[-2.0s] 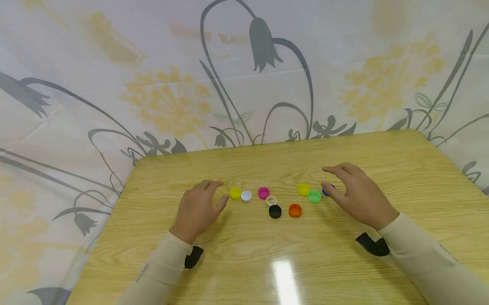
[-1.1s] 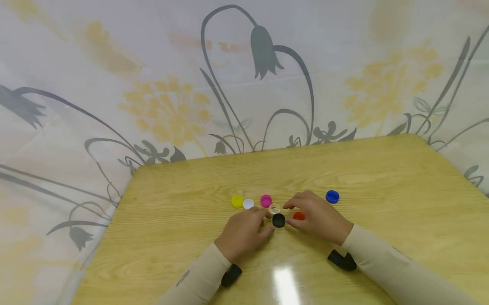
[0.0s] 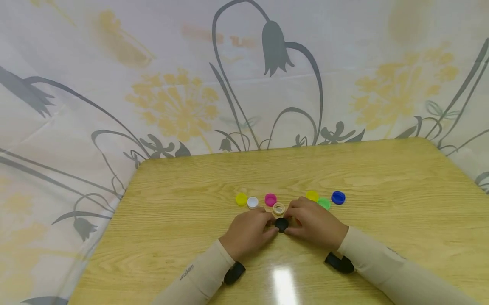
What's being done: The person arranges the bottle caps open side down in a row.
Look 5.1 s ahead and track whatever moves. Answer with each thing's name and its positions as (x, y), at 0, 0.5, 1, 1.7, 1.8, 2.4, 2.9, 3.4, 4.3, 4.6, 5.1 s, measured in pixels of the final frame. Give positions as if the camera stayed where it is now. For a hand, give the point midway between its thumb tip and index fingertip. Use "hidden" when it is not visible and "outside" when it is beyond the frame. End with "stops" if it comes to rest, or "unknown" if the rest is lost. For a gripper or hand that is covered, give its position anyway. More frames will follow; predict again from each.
black bottle cap: (281, 225) (279, 222) (277, 217) (277, 214) (276, 214) (277, 214) (276, 216) (278, 214) (277, 217) (276, 218) (270, 227)
left hand: (278, 225) (278, 223) (275, 217) (277, 214) (277, 214) (276, 218) (277, 219) (278, 216) (279, 217) (278, 220) (272, 228)
right hand: (286, 226) (284, 224) (281, 219) (280, 215) (280, 214) (279, 217) (279, 216) (280, 215) (280, 218) (280, 220) (273, 228)

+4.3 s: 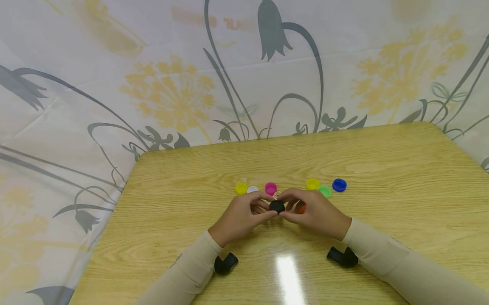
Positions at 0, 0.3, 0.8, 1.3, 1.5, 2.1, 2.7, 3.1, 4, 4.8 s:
black bottle cap: (277, 207) (275, 208) (270, 217) (259, 220) (256, 220) (245, 221) (237, 224) stops
left hand: (279, 207) (278, 209) (271, 218) (261, 222) (258, 222) (247, 223) (239, 226) (239, 226) (236, 204) (241, 188)
right hand: (280, 208) (280, 210) (273, 218) (263, 223) (259, 223) (250, 222) (244, 225) (242, 225) (248, 202) (245, 188)

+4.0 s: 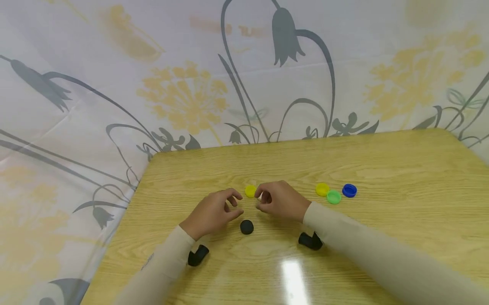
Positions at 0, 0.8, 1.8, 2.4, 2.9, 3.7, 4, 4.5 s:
yellow bottle cap: (251, 191) (251, 191) (250, 191) (249, 182) (250, 179) (254, 184) (257, 190) (264, 200)
left hand: (245, 206) (250, 190) (251, 191) (251, 183) (250, 176) (254, 186) (260, 192) (265, 200)
right hand: (257, 204) (255, 190) (253, 191) (252, 182) (253, 180) (256, 184) (259, 191) (267, 202)

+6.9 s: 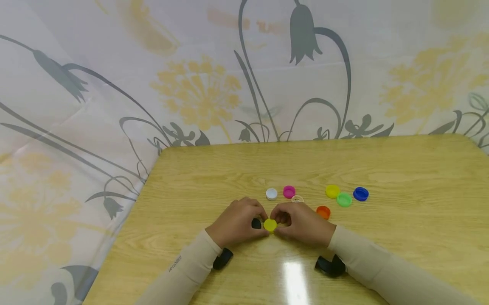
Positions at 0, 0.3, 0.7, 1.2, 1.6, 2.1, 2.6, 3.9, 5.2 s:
left hand: (270, 227) (270, 226) (269, 227) (269, 226) (269, 227) (264, 202) (269, 192) (271, 197) (273, 189)
right hand: (275, 225) (274, 226) (274, 226) (274, 226) (274, 226) (275, 202) (275, 194) (277, 197) (276, 190)

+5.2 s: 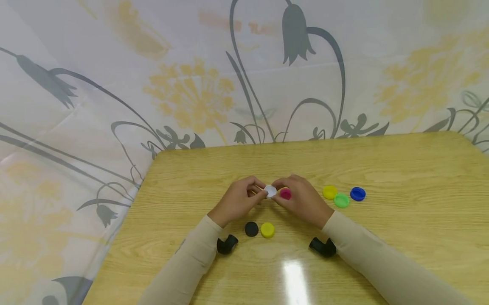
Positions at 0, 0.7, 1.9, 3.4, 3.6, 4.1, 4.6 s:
white bottle cap with blue top: (270, 191) (273, 193) (279, 197) (282, 208) (282, 214) (283, 223) (283, 226)
left hand: (269, 192) (274, 194) (278, 199) (284, 211) (284, 217) (285, 227) (285, 228)
right hand: (273, 192) (276, 196) (281, 198) (284, 211) (284, 216) (286, 226) (286, 228)

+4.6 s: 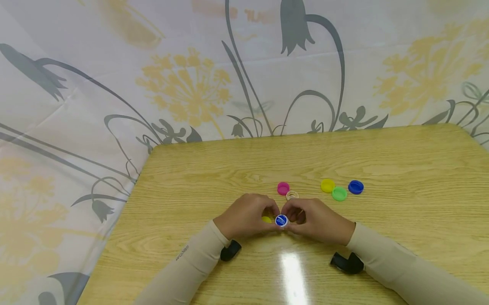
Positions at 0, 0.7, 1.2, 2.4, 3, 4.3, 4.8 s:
left hand: (282, 223) (283, 225) (282, 226) (281, 220) (295, 214) (312, 210) (315, 209)
right hand: (284, 223) (285, 225) (285, 225) (296, 206) (319, 203) (321, 212) (320, 210)

